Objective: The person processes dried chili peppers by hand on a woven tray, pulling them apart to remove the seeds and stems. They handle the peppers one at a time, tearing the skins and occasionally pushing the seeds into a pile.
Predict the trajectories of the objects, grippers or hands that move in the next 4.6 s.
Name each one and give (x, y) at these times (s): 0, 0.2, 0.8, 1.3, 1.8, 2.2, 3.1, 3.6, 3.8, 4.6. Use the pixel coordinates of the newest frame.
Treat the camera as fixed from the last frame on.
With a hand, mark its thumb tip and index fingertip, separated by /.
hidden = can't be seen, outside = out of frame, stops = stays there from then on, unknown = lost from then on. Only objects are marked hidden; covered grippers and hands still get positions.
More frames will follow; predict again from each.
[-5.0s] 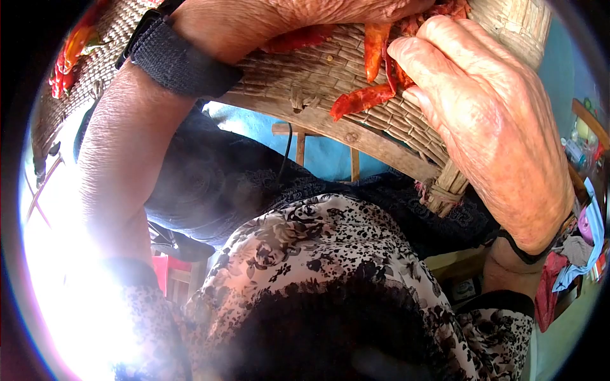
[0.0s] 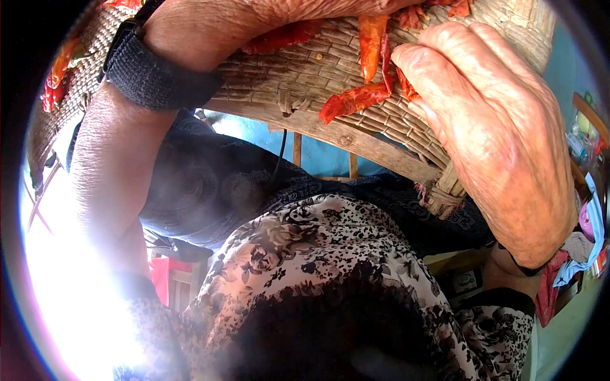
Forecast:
right hand: (430, 92)/(405, 50) (426, 83)/(404, 43) (416, 46)/(418, 20) unknown

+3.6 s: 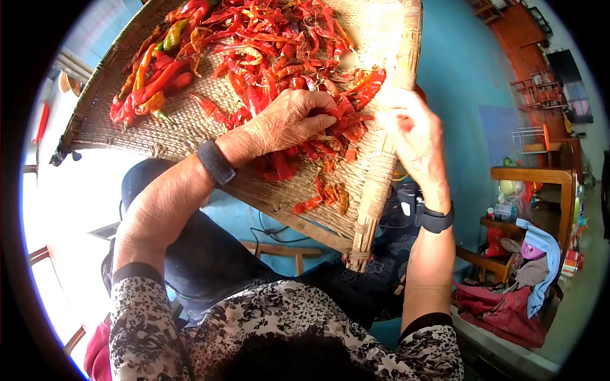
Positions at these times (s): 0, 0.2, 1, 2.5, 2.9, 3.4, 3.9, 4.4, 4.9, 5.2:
small orange-brown chili pepper: hidden hidden hidden (329, 130) (362, 117) hidden hidden hidden hidden hidden
long red-orange chili pepper: (369, 88) (369, 88) (369, 88) (369, 88) (369, 88) (369, 88) (331, 84) (465, 97) hidden hidden
left hand: (330, 118)/(332, 114) (336, 125)/(335, 122) (312, 181)/(317, 172) (326, 126)/(326, 119) (345, 125)/(345, 116) (358, 111)/(366, 71) (304, 102)/(299, 95) (303, 123)/(315, 97) (322, 110)/(327, 101) (334, 114)/(333, 107)
right hand: (377, 113)/(386, 85) (337, 125)/(339, 104) (431, 111)/(439, 102) (336, 123)/(332, 104) (370, 115)/(376, 112) (419, 103)/(427, 95) (342, 125)/(343, 92) (452, 89)/(449, 87) (377, 107)/(386, 81) (336, 118)/(346, 113)

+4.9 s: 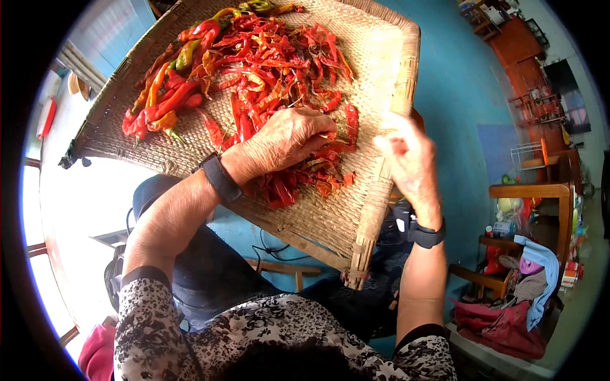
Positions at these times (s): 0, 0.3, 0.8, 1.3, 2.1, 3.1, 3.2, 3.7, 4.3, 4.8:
curved orange-red chili pepper: (330, 136) (336, 139) (425, 112) hidden hidden hidden hidden hidden hidden hidden
wide red dried chili pepper: hidden hidden hidden (334, 147) (447, 130) hidden hidden hidden hidden hidden
left hand: (325, 138)/(330, 129) (336, 143)/(335, 136) (325, 109)/(325, 108) (339, 149)/(337, 141) (272, 110)/(264, 98) (299, 95)/(304, 90) (304, 100)/(308, 95) (322, 119)/(331, 107) (307, 125)/(304, 114) (329, 137)/(332, 122)
right hand: (375, 136)/(384, 111) (338, 146)/(347, 141) (450, 122)/(442, 119) (364, 144)/(373, 122) (458, 134)/(459, 134) (454, 131)/(453, 129) (434, 137)/(441, 126) (348, 128)/(353, 126) (414, 132)/(421, 113) (344, 138)/(345, 133)

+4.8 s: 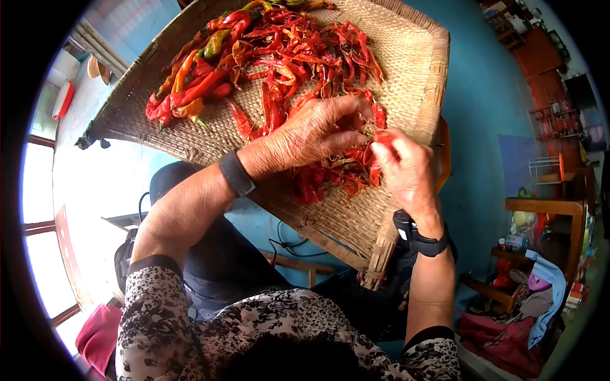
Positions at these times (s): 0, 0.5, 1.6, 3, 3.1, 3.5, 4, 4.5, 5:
dark red dried chili pepper: hidden hidden hidden (371, 128) (376, 135) (458, 136) hidden hidden hidden
thin red chili pepper with stem: hidden hidden hidden hidden hidden hidden (377, 137) (461, 139) hidden
left hand: (361, 137)/(365, 123) (329, 158)/(328, 149) (344, 147)/(357, 141) (369, 131)/(372, 132) (371, 134)/(376, 132) (357, 123)/(360, 120) (365, 145)/(369, 141) (309, 204)/(315, 180) (357, 152)/(353, 141)
right hand: (377, 140)/(378, 135) (457, 149)/(467, 137) (474, 141)/(479, 135) (370, 147)/(380, 133) (365, 143)/(376, 138) (466, 126)/(465, 125) (367, 152)/(369, 136) (467, 138)/(470, 134) (353, 158)/(359, 134)

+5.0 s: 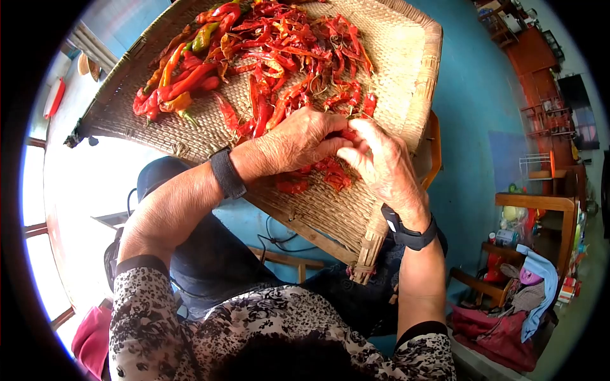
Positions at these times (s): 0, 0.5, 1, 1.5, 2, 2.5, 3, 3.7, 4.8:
wide red dried chili pepper: (349, 134) (405, 122) hidden hidden hidden hidden hidden hidden hidden
small red chili pepper with stem: hidden hidden hidden hidden hidden (358, 140) (435, 137) hidden hidden
left hand: (346, 145)/(342, 134) (340, 118)/(342, 109) (314, 114)/(313, 109) (318, 121)/(317, 117) (328, 121)/(327, 116) (349, 143)/(346, 135) (330, 151)/(338, 138) (349, 135)/(352, 124) (335, 161)/(336, 153)
right hand: (342, 151)/(348, 126) (420, 124)/(422, 124) (443, 128)/(445, 125) (333, 175)/(331, 159) (436, 122)/(433, 117) (361, 150)/(365, 136) (435, 120)/(439, 115) (371, 136)/(375, 120) (369, 139)/(378, 134)

